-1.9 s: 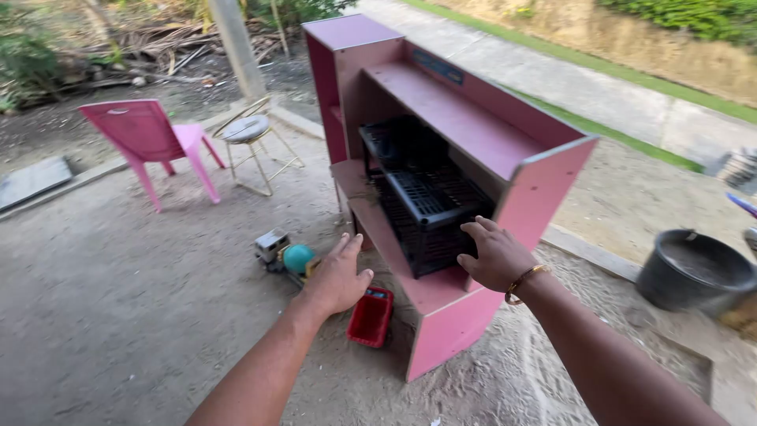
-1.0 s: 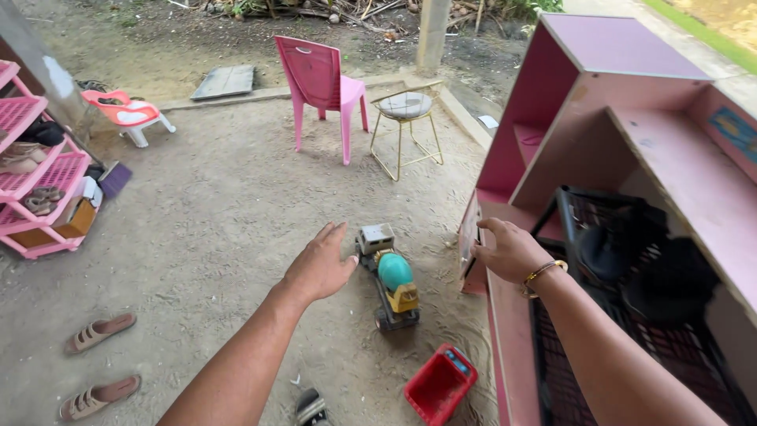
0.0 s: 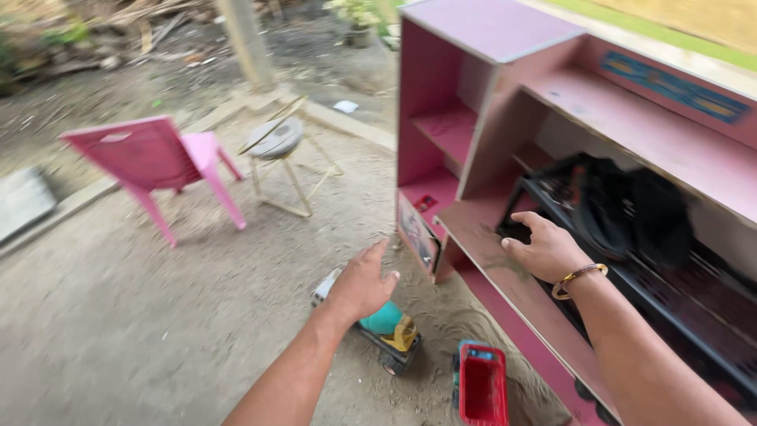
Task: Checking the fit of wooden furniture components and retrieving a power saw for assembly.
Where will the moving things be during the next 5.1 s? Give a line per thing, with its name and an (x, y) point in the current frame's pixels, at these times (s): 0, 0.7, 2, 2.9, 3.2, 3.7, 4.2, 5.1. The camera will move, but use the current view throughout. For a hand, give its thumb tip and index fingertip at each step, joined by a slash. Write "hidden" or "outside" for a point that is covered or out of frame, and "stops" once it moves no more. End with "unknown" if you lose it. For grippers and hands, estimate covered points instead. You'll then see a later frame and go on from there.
pink wooden desk with shelves: (580, 178) (580, 178) (579, 192) (608, 221) (606, 224) (601, 229) (582, 223) (488, 195)
left hand: (394, 275)/(381, 239) (637, 353)/(630, 304) outside outside outside outside outside outside
right hand: (505, 244)/(517, 216) outside outside outside outside outside outside outside

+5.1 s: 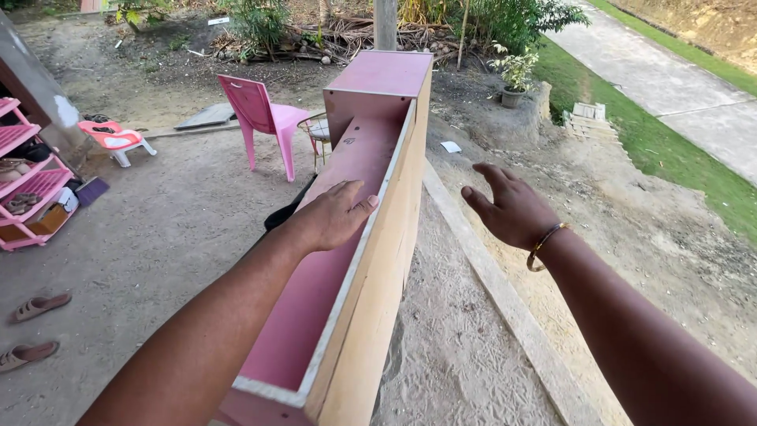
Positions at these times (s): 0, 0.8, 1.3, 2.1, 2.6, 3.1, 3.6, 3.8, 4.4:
pink wooden desk with shelves: (349, 225) (349, 225) (349, 225) (349, 225) (349, 225) (349, 225) (349, 225) (349, 225) (317, 215)
left hand: (374, 198)/(354, 181) (425, 139)/(400, 121) (439, 124)/(414, 110) (416, 98)/(399, 81) (410, 63)/(391, 58) (398, 51)/(381, 49) (380, 43)/(366, 43) (383, 42)/(373, 45) (405, 58)/(409, 59)
right hand: (464, 189)/(478, 165) (483, 110)/(480, 100) (492, 90)/(482, 79) (440, 63)/(437, 58) (403, 38)/(398, 43) (381, 44)/(368, 43) (352, 43)/(339, 49) (347, 50)/(336, 59) (354, 69)/(342, 80)

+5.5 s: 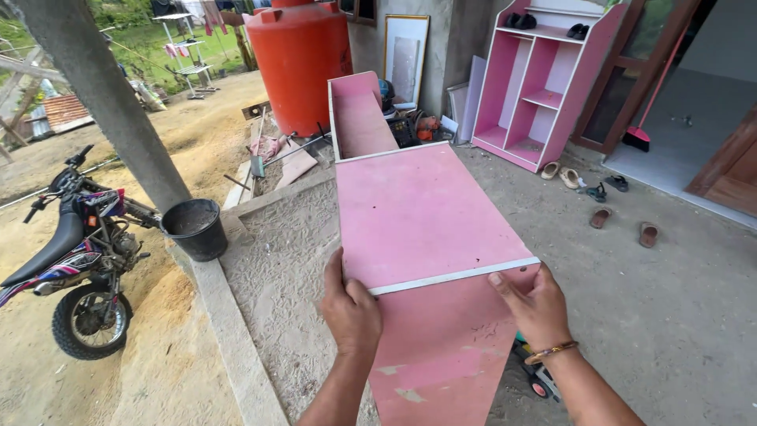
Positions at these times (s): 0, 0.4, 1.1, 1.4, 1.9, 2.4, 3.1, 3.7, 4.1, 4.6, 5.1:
pink wooden desk with shelves: (414, 231) (417, 235) (374, 224) (353, 219) (343, 222) (331, 228) (269, 228) stops
left hand: (347, 280)/(338, 248) (358, 287)/(355, 249) (281, 250)/(289, 221) (252, 247)/(258, 217) (239, 243)/(245, 229) (268, 226)/(238, 233) (379, 200)/(345, 199) (456, 172)/(426, 151) (566, 167)/(549, 148) (592, 153)/(574, 140) (545, 114)/(531, 105)
right hand: (489, 277)/(510, 266) (502, 277)/(517, 264) (417, 251)/(436, 240) (384, 248)/(410, 242) (486, 210)/(457, 236) (509, 212)/(491, 237) (530, 165)/(517, 187) (565, 133)/(552, 150) (666, 128)/(648, 130) (672, 134)/(659, 115) (589, 90)/(577, 75)

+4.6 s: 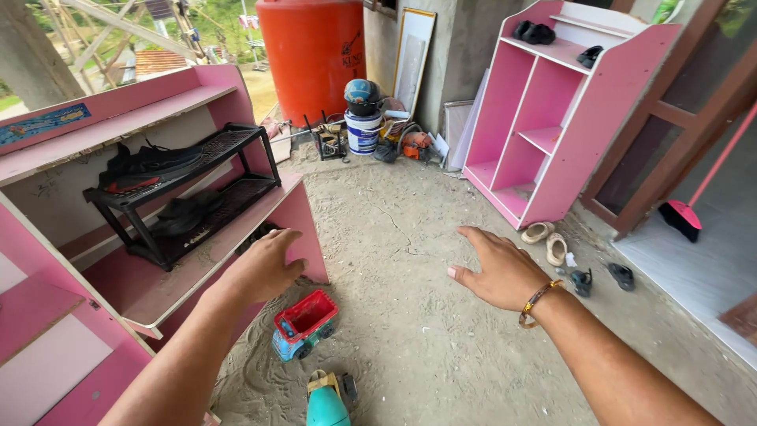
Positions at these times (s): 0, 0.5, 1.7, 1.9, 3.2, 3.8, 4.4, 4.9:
pink wooden desk with shelves: (130, 225) (130, 225) (130, 225) (130, 225) (130, 225) (190, 85) (200, 76) (218, 70)
left hand: (305, 264)/(300, 232) (314, 176)/(305, 156) (334, 85)/(326, 78) (332, 80)/(325, 72) (246, 80)/(242, 90) (239, 82)/(240, 96) (246, 87)/(250, 102) (265, 90)/(255, 105)
right hand: (452, 272)/(463, 228) (426, 150)/(426, 123) (392, 78)/(390, 66) (389, 70)/(388, 60) (211, 67)/(199, 77) (193, 66)/(174, 76) (208, 69)/(182, 68) (227, 64)/(196, 53)

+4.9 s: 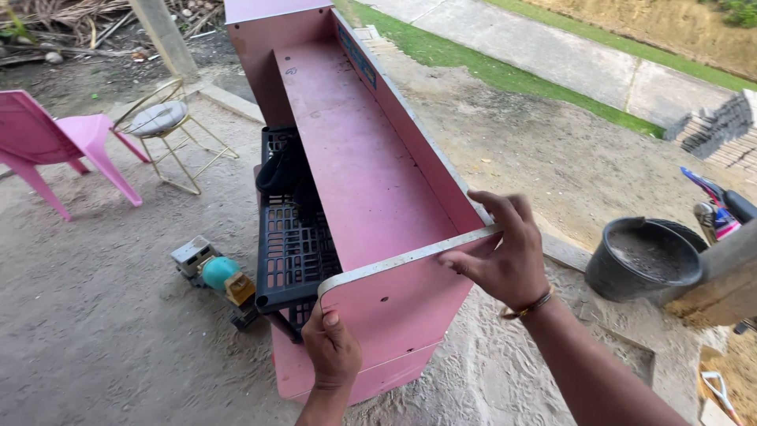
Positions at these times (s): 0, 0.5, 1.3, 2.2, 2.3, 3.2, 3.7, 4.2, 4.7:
pink wooden desk with shelves: (367, 195) (327, 193) (332, 195) (315, 224) (311, 231) (339, 298) (345, 294) (344, 286) (334, 325)
left hand: (332, 311)/(347, 292) (286, 310)/(309, 306) (324, 307)/(343, 304) (314, 363)/(331, 359) (312, 386)/(330, 379) outside outside outside outside
right hand: (437, 254)/(477, 188) (390, 260)/(413, 229) (331, 279)/(377, 241) (327, 355)/(378, 318) (321, 381)/(371, 342) outside outside/(455, 397) outside outside

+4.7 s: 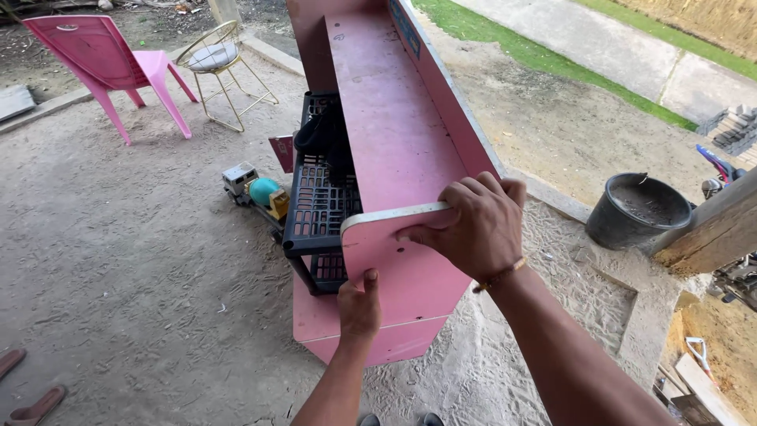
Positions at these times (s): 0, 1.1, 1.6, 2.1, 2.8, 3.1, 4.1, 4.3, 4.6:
pink wooden desk with shelves: (384, 160) (356, 265) (395, 257) (388, 232) (388, 232) (388, 232) (442, 195) (442, 188) (419, 157)
left hand: (374, 271)/(376, 277) outside outside (404, 375)/(381, 384) (521, 246)/(480, 239) (505, 193)/(468, 176) (554, 188)/(511, 161) (533, 171)/(496, 141) (478, 163)/(463, 155)
right hand: (402, 246)/(447, 218) outside (464, 338)/(498, 273) (501, 340)/(485, 275) (537, 209)/(496, 220) (515, 151)/(491, 152) (556, 134)/(517, 133) (564, 123)/(514, 141) (510, 98)/(488, 109)

